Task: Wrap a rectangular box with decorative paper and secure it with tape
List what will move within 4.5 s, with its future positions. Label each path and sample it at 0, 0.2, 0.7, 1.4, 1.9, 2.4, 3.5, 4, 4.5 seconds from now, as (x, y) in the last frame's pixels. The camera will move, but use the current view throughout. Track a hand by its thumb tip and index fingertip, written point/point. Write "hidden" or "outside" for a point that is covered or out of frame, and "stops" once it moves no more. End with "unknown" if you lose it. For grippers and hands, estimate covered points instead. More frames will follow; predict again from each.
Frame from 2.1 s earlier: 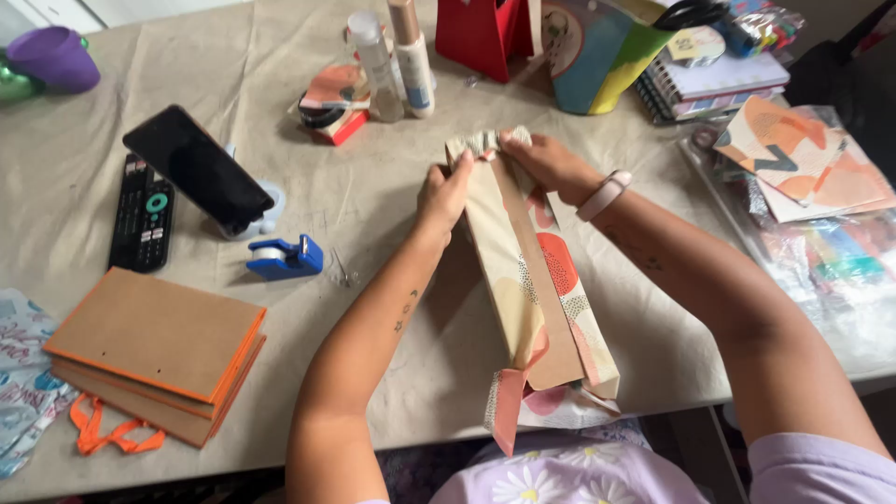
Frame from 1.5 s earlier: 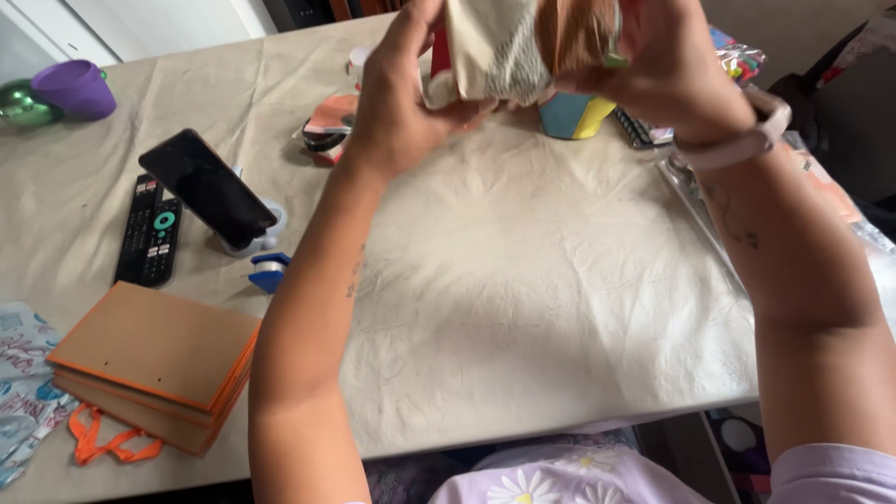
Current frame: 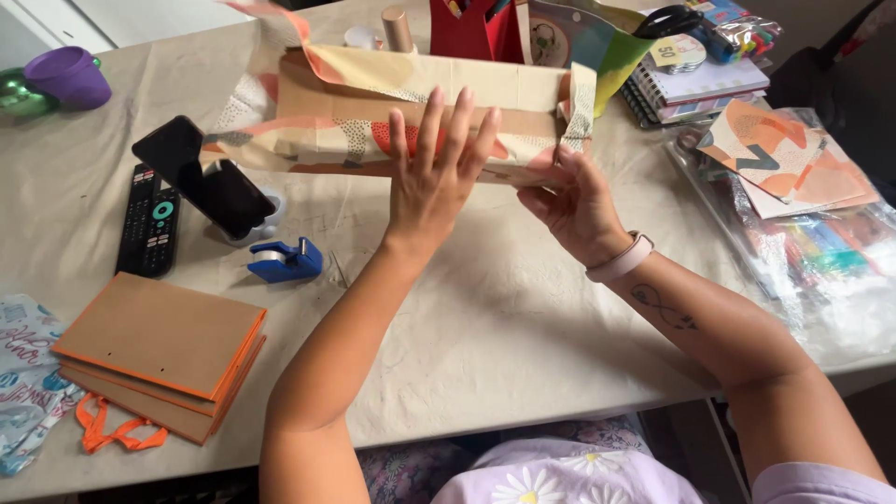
long cardboard box in patterned wrapping paper: (434, 119) (441, 99) (448, 176) (483, 182) (483, 179) (479, 183) (487, 185) (478, 181) (469, 182)
left hand: (459, 152)/(490, 106) (477, 180)/(429, 141) (407, 122)/(320, 129) (435, 123)/(338, 54) (441, 126)/(346, 53) (431, 128)/(358, 53) (463, 144)/(394, 28) (438, 126)/(381, 41) (428, 100)/(392, 52)
right hand: (561, 146)/(544, 165) (578, 146)/(546, 156) (549, 261)/(526, 282) (460, 45)/(489, 7) unknown

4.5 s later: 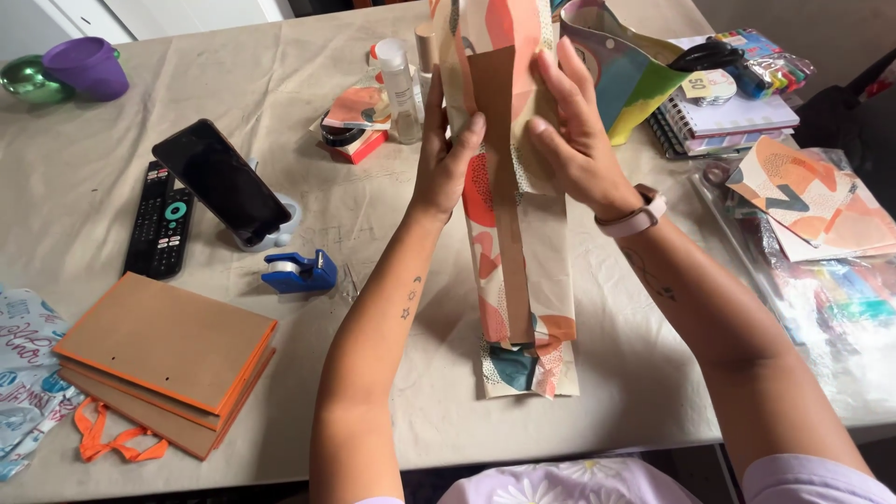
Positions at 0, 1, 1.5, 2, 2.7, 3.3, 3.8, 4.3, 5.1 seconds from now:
long cardboard box in patterned wrapping paper: (515, 203) (534, 229) (527, 234) (519, 238) (552, 221) (530, 257) (521, 241) stops
blue tape dispenser: (298, 273) (298, 273) (298, 273) (298, 273) (298, 273) (431, 158) (519, 158) (514, 158) (509, 155)
left hand: (478, 117)/(443, 66) (538, 174)/(488, 123) (518, 179)/(463, 135) (515, 221)/(517, 192) (547, 207)/(543, 196) (522, 220)/(525, 203) (513, 177)/(498, 148) (503, 166)/(501, 134) (495, 170)/(497, 135)
right hand: (535, 116)/(539, 59) (538, 131)/(547, 100) (531, 185)/(530, 164) (519, 194)/(524, 170) (362, 272)/(331, 202) (452, 155)/(461, 137) (527, 162)/(518, 122) (515, 146)/(546, 145) (551, 154)/(548, 160)

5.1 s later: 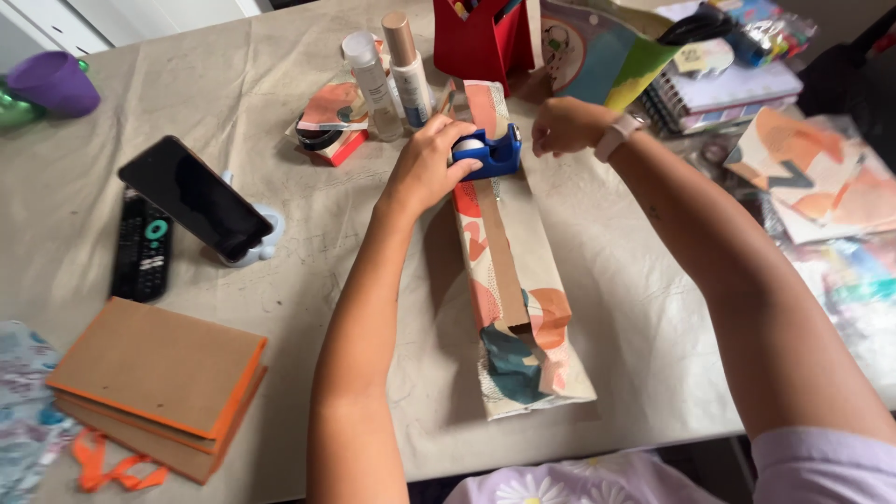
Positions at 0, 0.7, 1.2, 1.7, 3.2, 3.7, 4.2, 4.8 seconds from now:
left hand: (477, 165)/(477, 128) (519, 132)/(517, 128) (527, 161)/(521, 158) (508, 174)/(508, 174) (501, 183)/(495, 184) (496, 182)/(489, 184) (501, 182)/(486, 181) (487, 206)/(444, 143)
right hand: (537, 141)/(534, 148) (554, 142)/(530, 152) (556, 172)/(532, 164) (567, 154)/(557, 134) (518, 182)/(534, 184) (523, 185)/(549, 187) (557, 187)/(522, 189) (528, 197)/(507, 190)

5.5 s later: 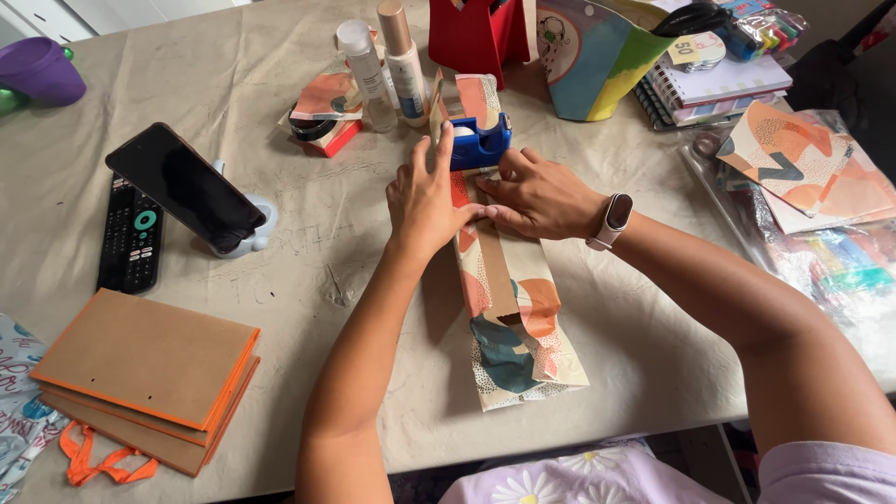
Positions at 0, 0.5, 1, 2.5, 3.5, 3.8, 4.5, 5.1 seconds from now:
long cardboard box in patterned wrapping paper: (498, 235) (498, 225) (498, 225) (516, 206) (705, 144) (595, 171) (525, 173) (539, 171)
blue tape dispenser: (477, 144) (477, 144) (369, 154) (364, 204) stops
white cosmetic bottle with rose-gold cap: (403, 66) (403, 66) (403, 66) (403, 66) (403, 66) (403, 66) (403, 66) (387, 100)
left hand: (483, 212)/(445, 122) (487, 161)/(440, 89) (372, 172)/(342, 149) (487, 78)/(470, 85) (649, 220)/(728, 57) (555, 191)/(649, 139) (563, 219)/(582, 199) (569, 265)/(591, 211)
right hand: (488, 212)/(483, 188) (542, 138)/(533, 126) (527, 171)/(533, 149) (537, 77)/(519, 79) (664, 242)/(684, 192) (652, 204)/(637, 191) (480, 91)/(489, 79) (380, 42)/(391, 49)

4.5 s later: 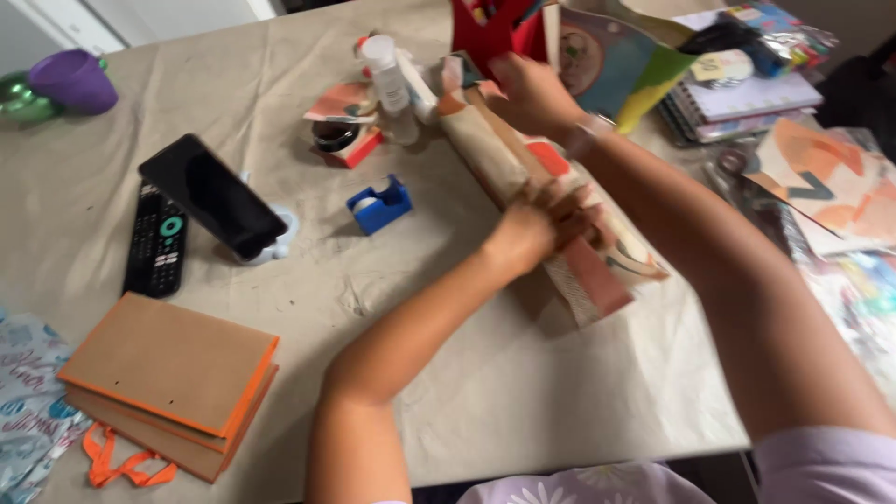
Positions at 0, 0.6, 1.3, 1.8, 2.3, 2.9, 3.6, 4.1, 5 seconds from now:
long cardboard box in patterned wrapping paper: (539, 182) (553, 180) (565, 180) (552, 176) (546, 170) (539, 189) (461, 124) stops
white cosmetic bottle with rose-gold cap: (417, 87) (402, 112) (391, 130) (325, 153) stops
patterned wrapping paper scrap: (344, 104) (344, 104) (346, 101) (309, 111) stops
small white squeeze bottle: hidden hidden (402, 74) (402, 74) (377, 67) (351, 120) stops
left hand: (577, 229)/(596, 209) (582, 275)/(606, 222) (598, 266)/(616, 218) (592, 253)/(611, 217) (594, 265)/(616, 219) (582, 296)/(593, 225) (441, 202)/(445, 146) (464, 176)/(482, 148) (519, 209)/(498, 161)
right hand: (495, 100)/(505, 88) (396, 50)/(407, 57) (372, 107)/(381, 113) (337, 99)/(339, 101) (360, 102)/(357, 90) (528, 141)/(558, 141) (524, 135)/(511, 124) (516, 219)/(512, 185) (531, 202)/(522, 188)

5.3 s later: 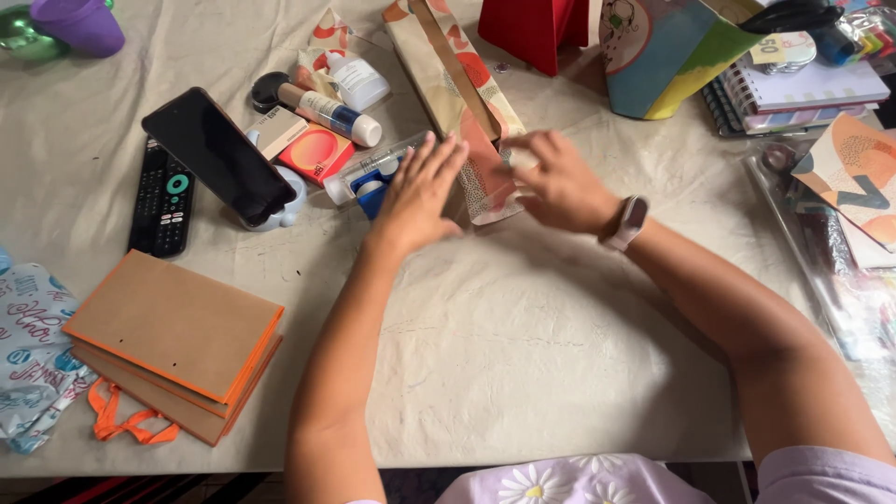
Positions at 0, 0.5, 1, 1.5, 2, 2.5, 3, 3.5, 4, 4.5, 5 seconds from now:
left hand: (455, 229)/(465, 144) (445, 173)/(471, 131) (450, 172)/(475, 149) (459, 174)/(478, 156) (475, 172)/(477, 159) (469, 167)/(471, 156) (476, 166)/(471, 163) (482, 174)/(478, 149) (484, 178)/(479, 135) (500, 178)/(478, 135) (536, 199)/(510, 156)
right hand: (514, 193)/(503, 170) (490, 200)/(503, 207) (513, 144)/(516, 118) (478, 221)/(484, 165) (500, 179)/(498, 166) (505, 183)/(507, 178) (489, 193)/(499, 169) (513, 165)/(507, 152) (514, 144)/(518, 135) stops

